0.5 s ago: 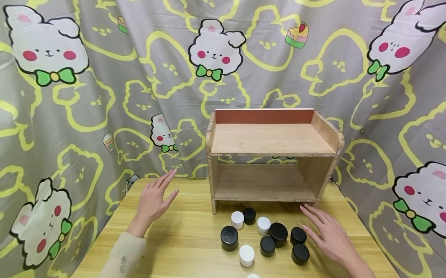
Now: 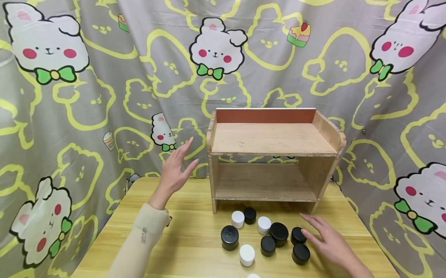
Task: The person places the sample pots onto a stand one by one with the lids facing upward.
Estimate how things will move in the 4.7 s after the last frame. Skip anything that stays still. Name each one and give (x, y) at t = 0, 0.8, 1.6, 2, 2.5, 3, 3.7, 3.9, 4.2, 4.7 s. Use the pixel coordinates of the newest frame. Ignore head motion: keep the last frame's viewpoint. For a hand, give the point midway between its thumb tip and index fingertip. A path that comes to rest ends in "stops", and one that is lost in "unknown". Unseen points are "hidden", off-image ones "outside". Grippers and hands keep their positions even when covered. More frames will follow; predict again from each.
small black sample pot: (298, 236) (298, 236) (298, 236) (298, 236) (298, 236) (300, 233) (298, 223) (298, 218) (296, 211) (289, 192)
left hand: (195, 151) (215, 138) unknown
right hand: (302, 224) (301, 234) (299, 235) (300, 235) (299, 235) (301, 232) (300, 223) (299, 218) (299, 210) (293, 192)

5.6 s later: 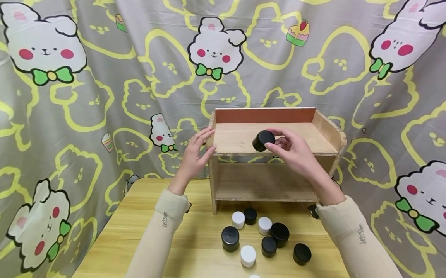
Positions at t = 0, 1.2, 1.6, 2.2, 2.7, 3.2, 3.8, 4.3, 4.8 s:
small black sample pot: (263, 141) (234, 114) (234, 114) (231, 115) (227, 118) stops
right hand: (268, 138) (235, 108) (234, 107) (232, 110) (227, 111) (228, 114) stops

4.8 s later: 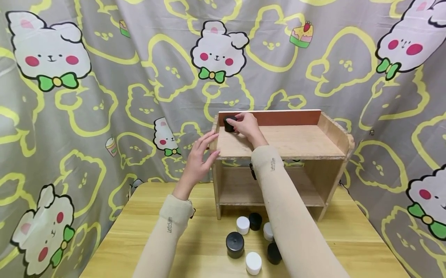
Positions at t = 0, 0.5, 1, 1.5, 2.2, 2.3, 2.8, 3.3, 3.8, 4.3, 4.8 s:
right hand: (231, 118) (233, 117) (242, 111) (249, 130) (266, 183) (271, 190) (292, 214) (308, 243) (311, 260) (309, 263) (308, 262)

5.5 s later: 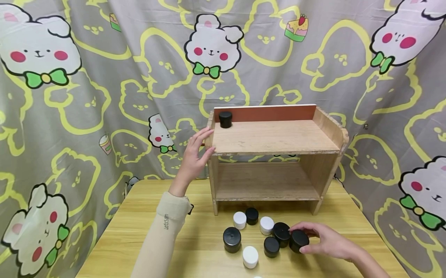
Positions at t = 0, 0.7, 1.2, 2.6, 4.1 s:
small black sample pot: (299, 242) (285, 227) (272, 213) (247, 165) (230, 122)
right hand: (297, 242) (284, 227) (269, 213) (242, 163) (228, 117)

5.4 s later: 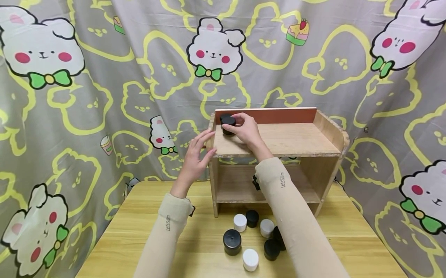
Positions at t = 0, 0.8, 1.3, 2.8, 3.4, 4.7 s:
right hand: (227, 121) (226, 123) (227, 123) (227, 124) (234, 118) (240, 193)

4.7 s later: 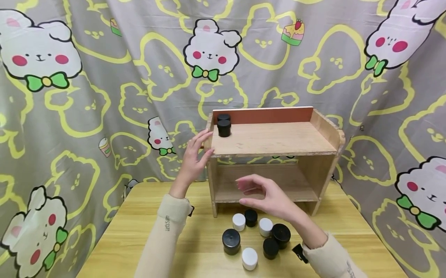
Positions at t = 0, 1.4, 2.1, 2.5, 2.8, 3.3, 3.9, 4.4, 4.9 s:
large black sample pot: (231, 241) (231, 241) (231, 241) (231, 240) (231, 240) (231, 236) (231, 230) (232, 219) (233, 201)
right hand: (238, 192) (233, 235) (232, 239) (230, 241) (229, 240) (229, 234) (230, 228) (231, 217) (232, 199)

